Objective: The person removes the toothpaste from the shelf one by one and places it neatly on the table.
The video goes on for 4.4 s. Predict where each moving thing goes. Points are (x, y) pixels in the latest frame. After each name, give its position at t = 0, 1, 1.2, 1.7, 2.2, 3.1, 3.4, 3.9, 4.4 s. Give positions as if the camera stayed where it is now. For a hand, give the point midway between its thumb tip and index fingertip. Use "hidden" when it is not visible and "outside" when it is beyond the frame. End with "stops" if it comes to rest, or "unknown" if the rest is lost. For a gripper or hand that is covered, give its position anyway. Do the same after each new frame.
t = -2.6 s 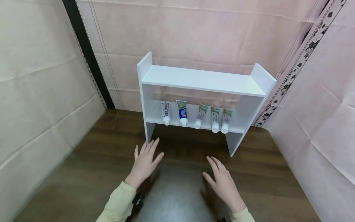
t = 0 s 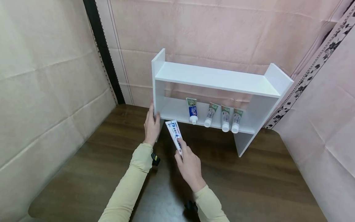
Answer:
white toothpaste tube with blue lettering: (176, 135) (171, 158) stops
blue and green toothpaste tube: (192, 110) (192, 110) (192, 110) (192, 110) (192, 110) (192, 108) (191, 109) (190, 113) (188, 117)
right hand: (176, 145) (168, 164) (167, 164) (169, 154) (181, 120) (188, 108) (187, 110) (185, 116) (184, 122)

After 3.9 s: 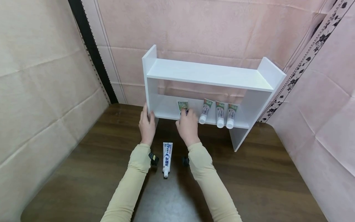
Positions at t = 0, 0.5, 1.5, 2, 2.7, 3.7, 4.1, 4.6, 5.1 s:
blue and green toothpaste tube: (184, 110) (183, 115) (184, 126) (183, 130) (184, 151) (184, 159) (183, 161) stops
right hand: (179, 114) (178, 120) (178, 127) (179, 132) (180, 151) (181, 159) (180, 160) (181, 159) (191, 129)

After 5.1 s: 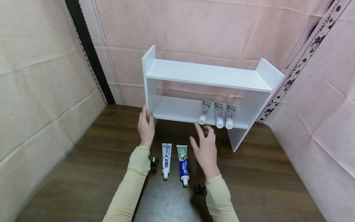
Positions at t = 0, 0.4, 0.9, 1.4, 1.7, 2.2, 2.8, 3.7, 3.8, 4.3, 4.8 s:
slim white and green toothpaste tube: (204, 112) (205, 110) (203, 110) (200, 114) (200, 116) (200, 123) (201, 131) (204, 155) (204, 158) (201, 166) (200, 167)
right hand: (191, 130) (197, 113) (195, 115) (196, 121) (195, 122) (196, 127) (198, 136) (201, 160) (201, 161) (197, 170) (197, 171)

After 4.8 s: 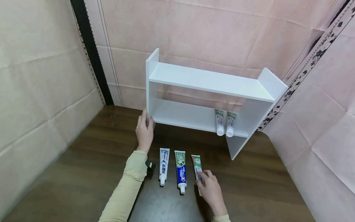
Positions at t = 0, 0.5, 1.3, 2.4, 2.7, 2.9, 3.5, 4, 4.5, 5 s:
slim white and green toothpaste tube: (220, 121) (220, 121) (220, 121) (216, 125) (215, 126) (215, 127) (216, 136) (221, 151) (223, 165) (221, 170)
right hand: (195, 177) (196, 175) (211, 137) (211, 132) (210, 134) (210, 135) (211, 147) (218, 163) (221, 173) (216, 178)

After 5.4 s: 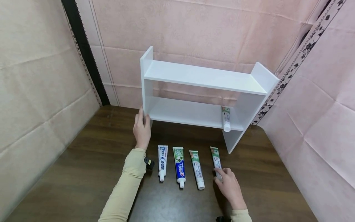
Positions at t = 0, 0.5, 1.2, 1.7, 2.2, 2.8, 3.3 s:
slim white and green toothpaste tube: (226, 118) (226, 118) (227, 119) (228, 125) (236, 136) (243, 156) (237, 166)
right hand: (214, 174) (223, 147) (226, 125) (230, 131) (244, 142) (250, 161) (240, 172)

